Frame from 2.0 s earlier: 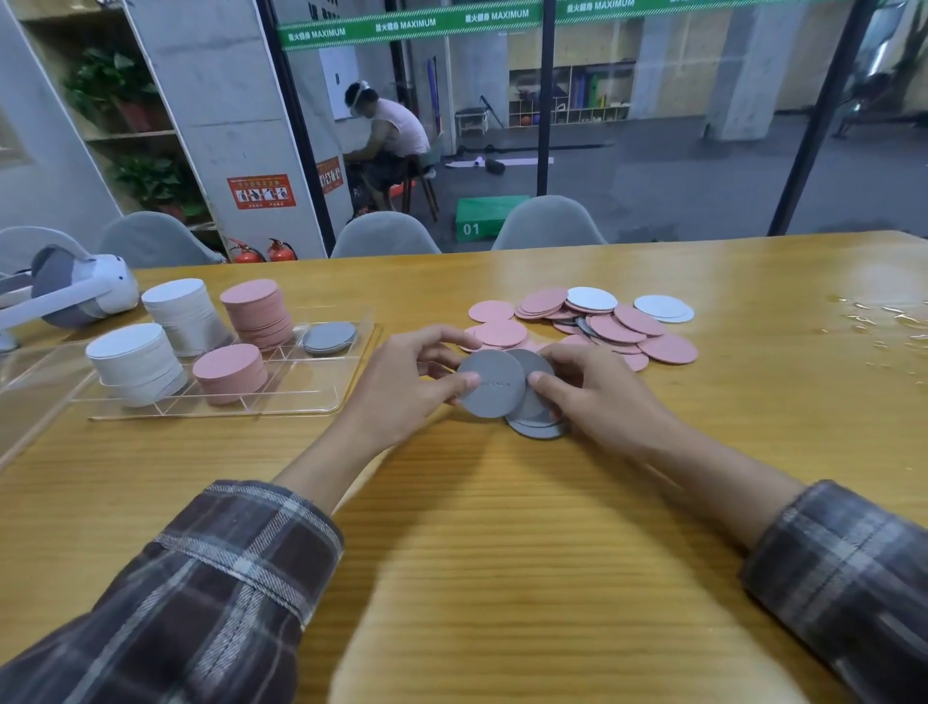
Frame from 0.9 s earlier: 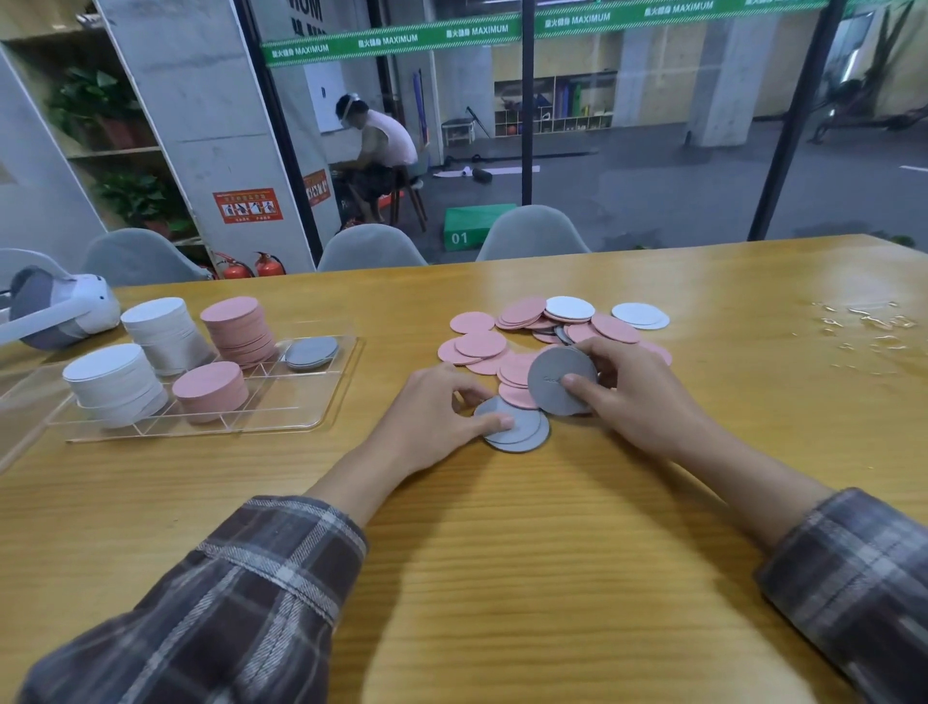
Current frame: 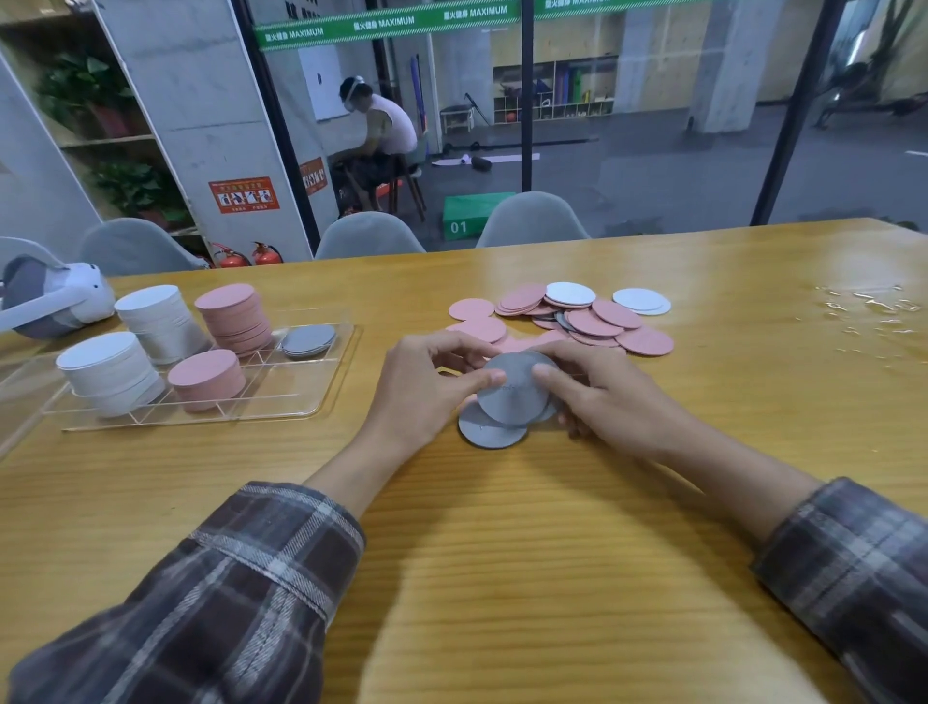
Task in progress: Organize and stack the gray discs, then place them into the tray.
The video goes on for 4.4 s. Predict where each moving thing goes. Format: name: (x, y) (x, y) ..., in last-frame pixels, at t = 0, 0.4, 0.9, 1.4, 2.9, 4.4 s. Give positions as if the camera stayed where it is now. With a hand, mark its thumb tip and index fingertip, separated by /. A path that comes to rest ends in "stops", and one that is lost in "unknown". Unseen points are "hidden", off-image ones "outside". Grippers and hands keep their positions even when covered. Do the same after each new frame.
stack of gray discs: (528, 382) (544, 371) (547, 371) (525, 387) (653, 324) (610, 349)
gray disc: (492, 425) (494, 423) (500, 420) (513, 391) hidden hidden
left hand: (502, 378)/(498, 354) (511, 412)/(497, 396) (487, 421)/(511, 369) (503, 388)/(504, 357) (622, 332)/(599, 310) (583, 412)/(566, 392)
right hand: (540, 367)/(520, 361) (552, 366)/(541, 347) (554, 367)/(543, 343) (544, 362)/(518, 359) (663, 319)/(653, 300) (622, 342)/(604, 323)

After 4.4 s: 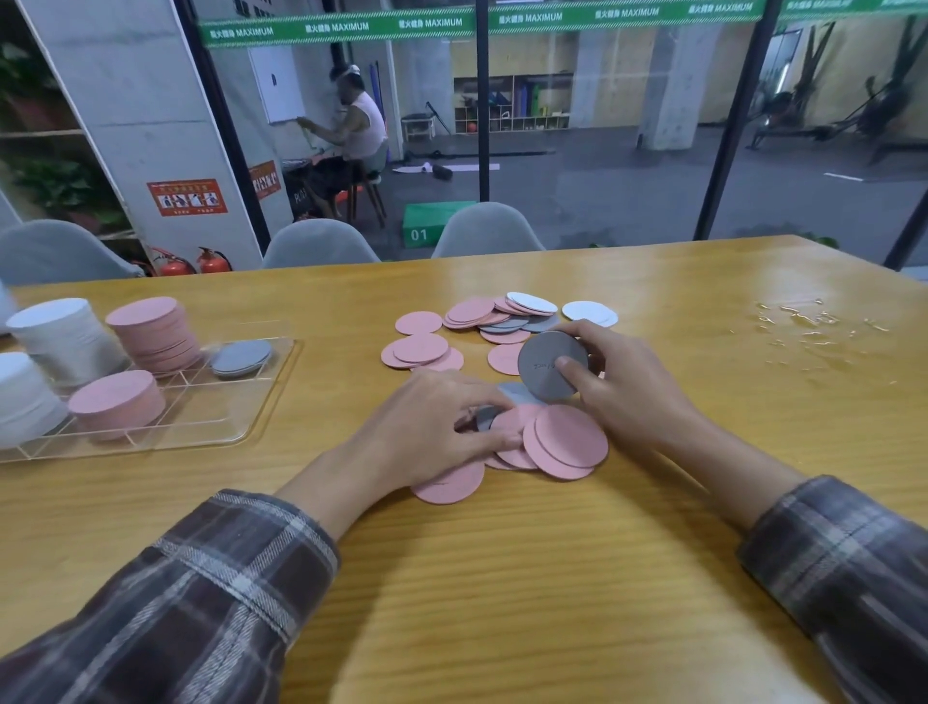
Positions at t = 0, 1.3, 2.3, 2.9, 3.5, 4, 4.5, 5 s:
stack of gray discs: (552, 366) (550, 366) (547, 370) (556, 362) (551, 363) (524, 385) (551, 366) (552, 367)
gray disc: (490, 418) (498, 389) (545, 370) hidden hidden hidden hidden hidden
gray disc: hidden hidden (515, 406) (495, 393) (501, 388) (512, 389) hidden hidden
gray disc: hidden hidden hidden hidden hidden hidden (501, 401) (512, 382)
left hand: (524, 433)/(510, 411) (461, 384)/(477, 382) (511, 383)/(498, 370) (495, 394)/(494, 353) (486, 379)/(485, 359) (506, 372)/(493, 352) (514, 402)/(485, 391) (501, 387)/(501, 353)
right hand: (565, 359)/(547, 340) (560, 357)/(546, 345) (551, 366)/(538, 345) (564, 358)/(547, 339) (563, 355)/(541, 340) (525, 380)/(510, 355) (557, 361)/(546, 338) (558, 358)/(537, 338)

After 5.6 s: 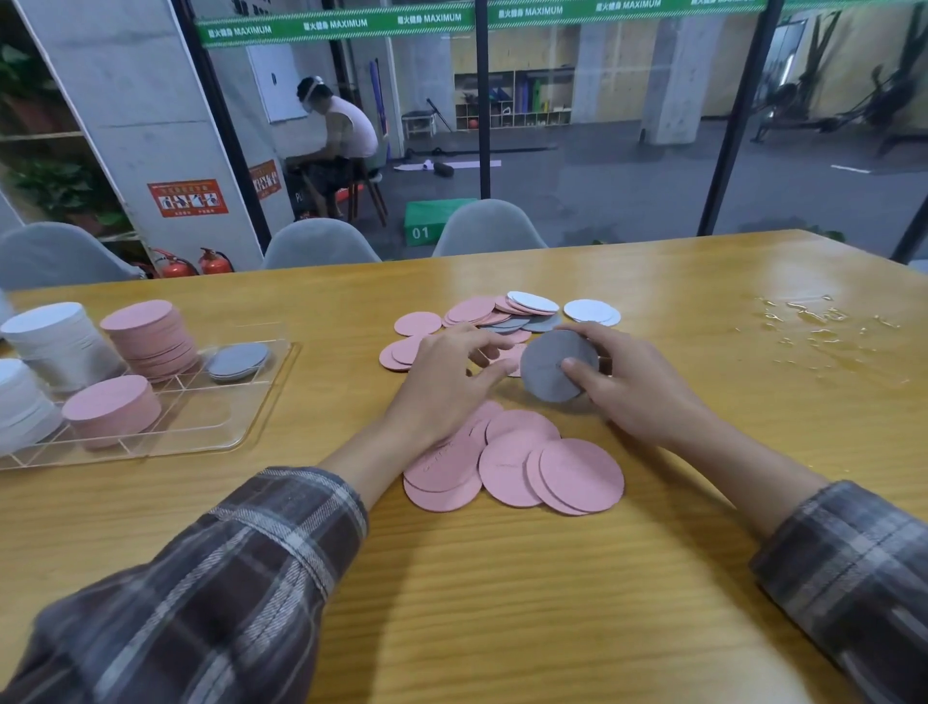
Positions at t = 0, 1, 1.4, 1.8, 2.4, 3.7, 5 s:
stack of gray discs: (558, 366) (572, 354) (573, 356) (580, 356) (573, 359) (541, 376) (547, 375)
gray disc: hidden (519, 320) (515, 338) (491, 393) (501, 392) (532, 380) hidden
gray disc: hidden hidden hidden (523, 390) (519, 400) (519, 400) (549, 375)
left hand: (512, 361)/(514, 341) (511, 321)/(508, 329) (498, 338)/(493, 346) (502, 403)/(499, 399) (517, 399)/(513, 374) (514, 375)/(508, 349) (527, 373)/(527, 335)
right hand: (568, 362)/(552, 335) (580, 347)/(569, 324) (582, 351)/(572, 325) (588, 351)/(580, 323) (584, 354)/(574, 322) (542, 375)/(529, 339) (546, 370)/(538, 335)

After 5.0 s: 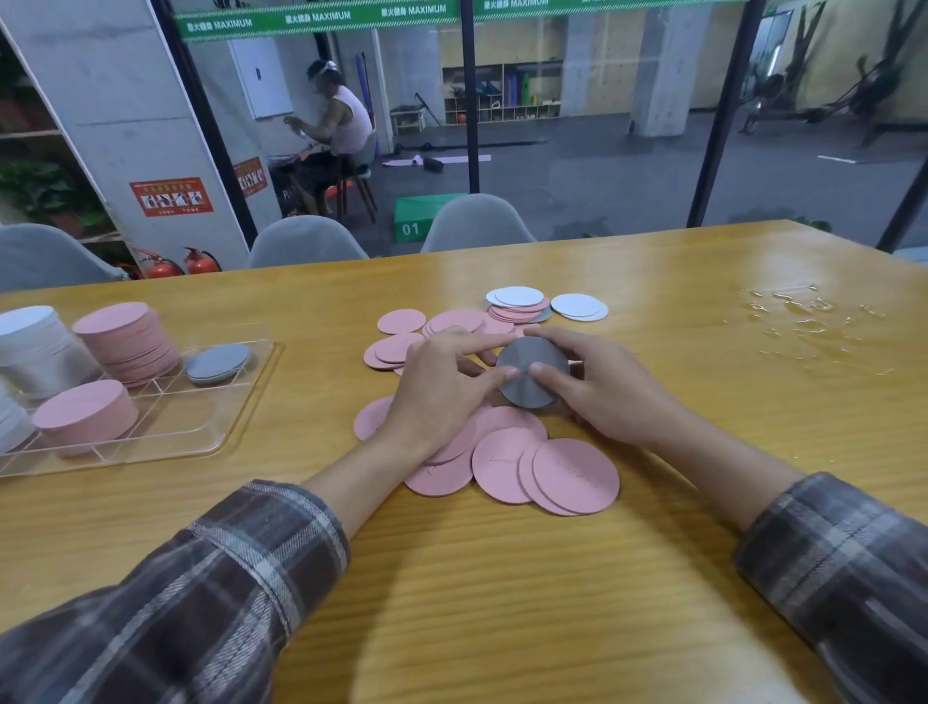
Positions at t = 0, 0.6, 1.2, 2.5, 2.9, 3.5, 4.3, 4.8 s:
stack of gray discs: (532, 372) (566, 352) (566, 353) (560, 356) (565, 352) (539, 367) (609, 331) (607, 330)
gray disc: hidden hidden hidden (521, 370) (523, 390) (536, 367) hidden hidden
left hand: (512, 370)/(512, 330) (489, 341)/(494, 334) (481, 331)/(470, 345) (487, 364)/(497, 356) (494, 377)/(498, 368) (505, 368)/(505, 358) (537, 320)/(538, 321) (525, 306)/(525, 318)
right hand: (531, 366)/(523, 331) (570, 345)/(563, 314) (569, 344)/(561, 316) (567, 346)/(553, 315) (573, 342)/(563, 310) (550, 347)/(532, 327) (620, 320)/(615, 294) (619, 321)/(612, 298)

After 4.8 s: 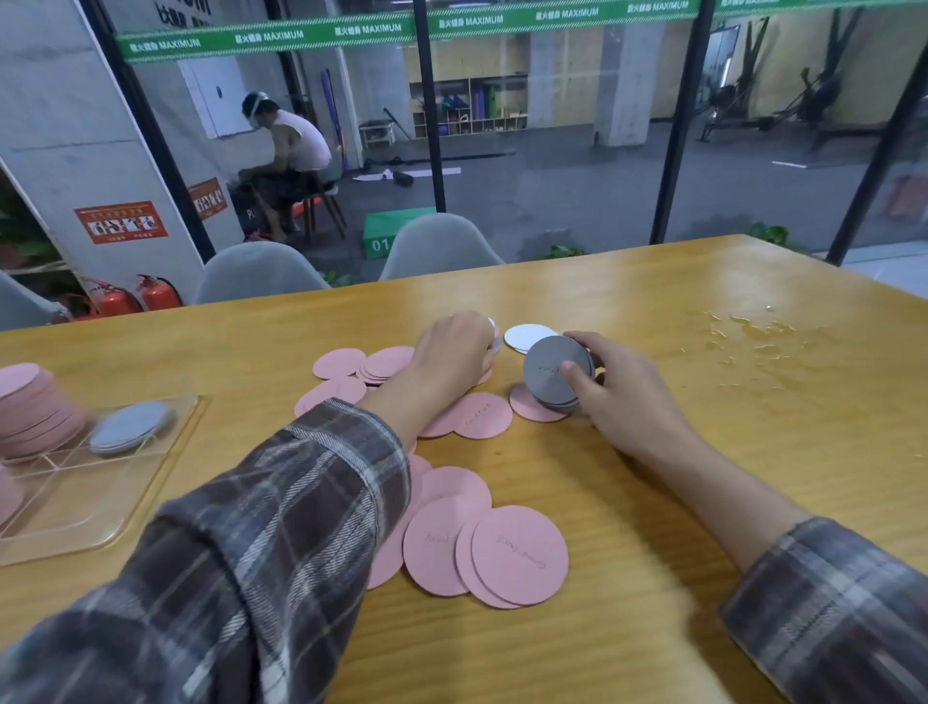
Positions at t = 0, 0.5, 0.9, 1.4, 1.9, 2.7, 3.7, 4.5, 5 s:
stack of gray discs: (558, 372) (553, 374) (522, 387) (476, 420) (471, 423) (454, 439) (454, 431) (369, 440) (153, 441)
gray disc: (480, 365) (463, 384) (447, 403) (443, 460) (431, 482) (447, 442) hidden hidden hidden
left hand: (474, 345)/(474, 358) (469, 344)/(465, 352) (418, 370)/(425, 374) (399, 445)/(412, 437) (393, 450)/(411, 453) (416, 439)/(405, 420) (424, 442)/(433, 408) (333, 446)/(345, 429) (121, 445)/(131, 430)
right hand: (569, 362)/(562, 336) (563, 363)/(559, 333) (532, 378)/(522, 341) (487, 410)/(466, 371) (484, 411)/(460, 371) (460, 430)/(446, 383) (477, 427)/(460, 393) (394, 435)/(392, 421) (178, 428)/(190, 409)

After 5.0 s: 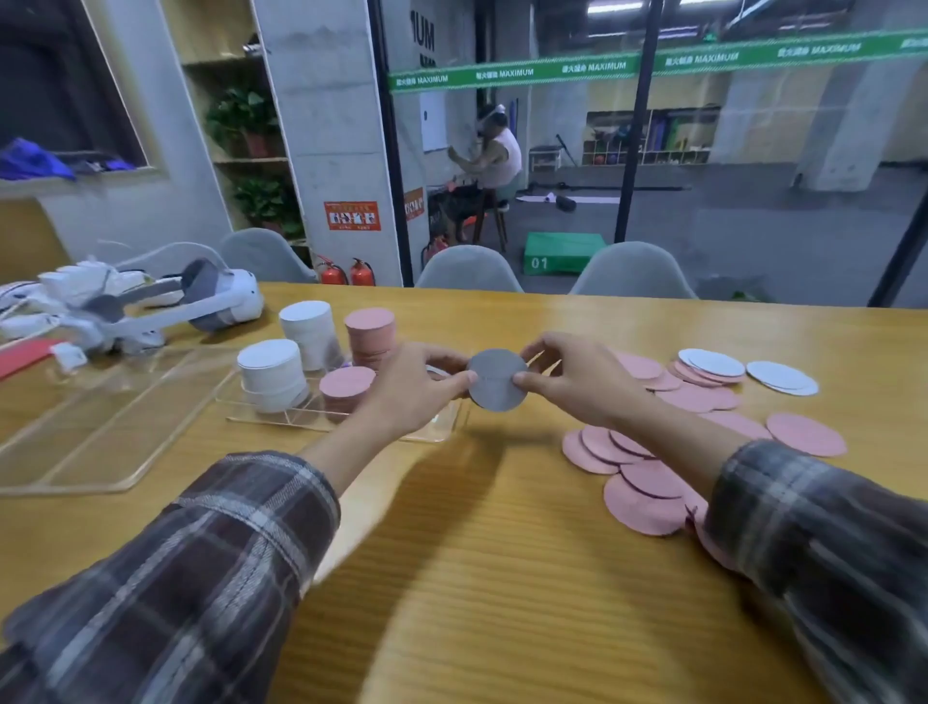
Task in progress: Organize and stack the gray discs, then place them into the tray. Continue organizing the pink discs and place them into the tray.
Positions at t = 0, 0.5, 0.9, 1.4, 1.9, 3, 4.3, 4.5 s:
stack of gray discs: (496, 379) (440, 343) (431, 353) (434, 361) stops
pink disc: hidden hidden hidden hidden hidden (653, 425) (704, 429) (696, 432)
left hand: (472, 376)/(475, 368) (417, 335)/(423, 337) (407, 347)/(411, 344) (416, 345)/(420, 347) (535, 377)/(537, 382) (642, 438)/(656, 420) (642, 433)/(642, 402) (648, 424)/(657, 405)
right hand: (514, 374)/(520, 362) (455, 335)/(461, 329) (447, 344)/(451, 344) (457, 336)/(461, 335) (569, 371)/(565, 369) (678, 432)/(670, 398) (719, 416)/(706, 421) (707, 414)/(696, 427)

